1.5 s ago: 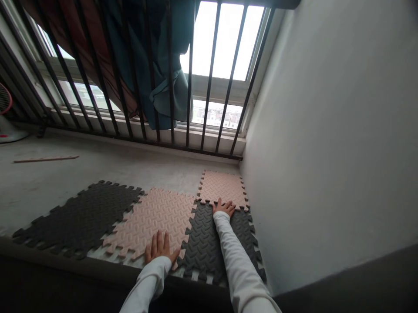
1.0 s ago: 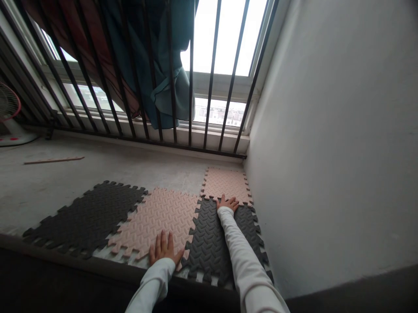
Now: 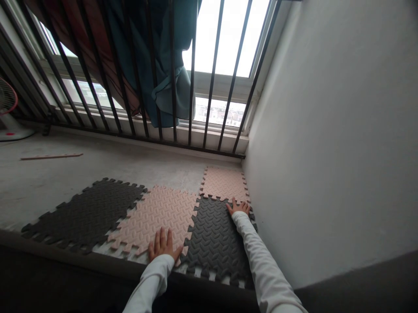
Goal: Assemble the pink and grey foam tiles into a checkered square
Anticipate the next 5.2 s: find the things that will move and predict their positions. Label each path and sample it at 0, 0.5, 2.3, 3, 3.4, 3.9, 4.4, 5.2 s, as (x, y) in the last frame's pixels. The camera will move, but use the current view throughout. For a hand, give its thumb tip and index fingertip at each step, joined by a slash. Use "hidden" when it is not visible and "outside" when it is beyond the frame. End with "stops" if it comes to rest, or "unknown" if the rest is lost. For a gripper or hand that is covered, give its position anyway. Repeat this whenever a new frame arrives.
grey foam tile: (89, 214) (89, 214) (93, 212) (171, 174) (181, 176) stops
left hand: (179, 244)/(169, 230) (180, 244)/(170, 230) (91, 249)/(89, 250) (183, 186)/(181, 188) (198, 190)/(196, 192) (199, 194)/(197, 193) (200, 195)/(198, 193) (202, 195)/(202, 188)
right hand: (226, 204)/(235, 199) (210, 203)/(213, 196) (223, 215)/(221, 203) (223, 217)/(222, 199) stops

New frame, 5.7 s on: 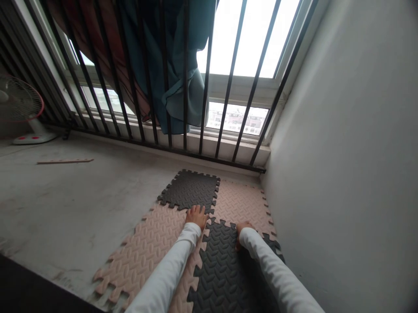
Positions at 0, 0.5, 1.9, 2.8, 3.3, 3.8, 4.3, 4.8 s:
left hand: (208, 215)/(205, 208) (184, 208)/(174, 201) (180, 229)/(171, 212) unknown
right hand: (240, 253)/(238, 228) (240, 254)/(238, 228) (206, 209)/(213, 201) (211, 187)/(218, 182) (211, 181)/(217, 178) (207, 186)/(216, 181) (198, 211)/(208, 201) (239, 230)/(249, 222)

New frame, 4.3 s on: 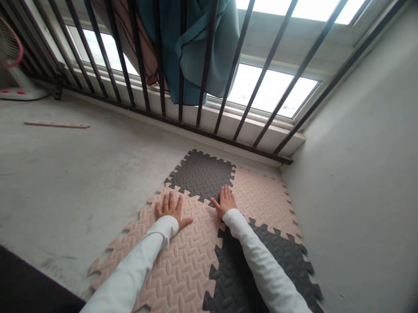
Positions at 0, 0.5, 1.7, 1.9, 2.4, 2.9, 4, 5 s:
pink foam tile: (171, 246) (171, 246) (171, 246) (171, 246) (169, 245) (154, 273) outside (196, 185)
left hand: (192, 218)/(180, 196) (192, 216)/(181, 195) outside outside outside/(179, 307) outside unknown
right hand: (212, 200)/(223, 189) (259, 227)/(270, 219) outside outside outside outside/(280, 279) outside/(277, 276) unknown

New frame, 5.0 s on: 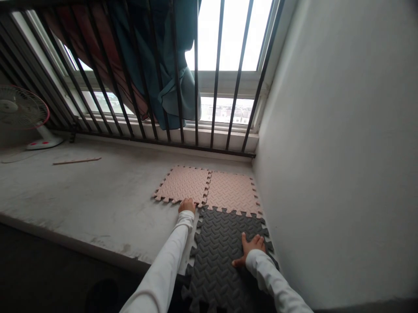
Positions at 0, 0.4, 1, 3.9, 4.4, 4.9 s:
grey foam tile: (171, 202) (169, 202) (160, 167) hidden hidden hidden
pink foam tile: (184, 184) (183, 185) (162, 151) (119, 233) (119, 233) hidden
pink foam tile: (233, 192) (233, 192) (233, 192) (235, 190) (157, 199) (117, 231)
left hand: (195, 204)/(192, 203) (194, 204)/(193, 201) (140, 157)/(134, 158) (216, 190)/(215, 189) (115, 194)/(115, 187) (153, 260)/(147, 249)

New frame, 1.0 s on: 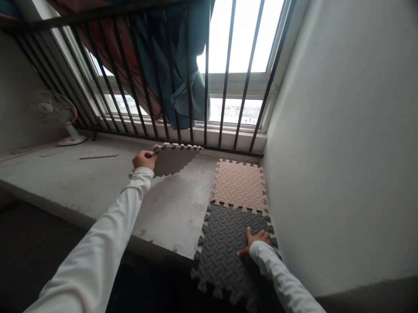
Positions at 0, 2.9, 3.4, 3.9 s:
pink foam tile: (175, 149) (139, 218) (139, 218) hidden
pink foam tile: (239, 184) (241, 187) (171, 190) (140, 214)
left hand: (156, 154)/(151, 154) (223, 187)/(222, 185) (135, 185)/(134, 180) (166, 245)/(160, 235)
right hand: (238, 256)/(250, 228) (233, 248)/(250, 228) (234, 244)/(248, 226) (239, 250)/(249, 225)

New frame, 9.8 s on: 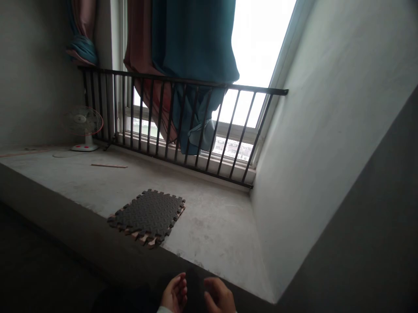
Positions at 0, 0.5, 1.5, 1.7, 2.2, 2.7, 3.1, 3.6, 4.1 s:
grey foam tile: (149, 214) (149, 211) (220, 242) (227, 250) (230, 252) (232, 251) stops
pink foam tile: (145, 238) (145, 238) (145, 238) (145, 238) (145, 238) (145, 238) (145, 238) (149, 214) (158, 213)
left hand: (181, 276)/(182, 273) (168, 280)/(170, 276) (176, 280)/(177, 273) (177, 282)/(179, 274) (175, 284)/(176, 273) (175, 285)/(177, 275) (177, 284)/(178, 278) (171, 285)/(174, 281) (168, 281)/(171, 278)
right hand: (206, 293)/(202, 282) (160, 246)/(167, 230) (248, 281)/(244, 262) (261, 296)/(254, 272) (223, 297)/(218, 262) (222, 284)/(221, 259) (219, 279)/(218, 256) (157, 248)/(161, 234) (179, 234)/(177, 226)

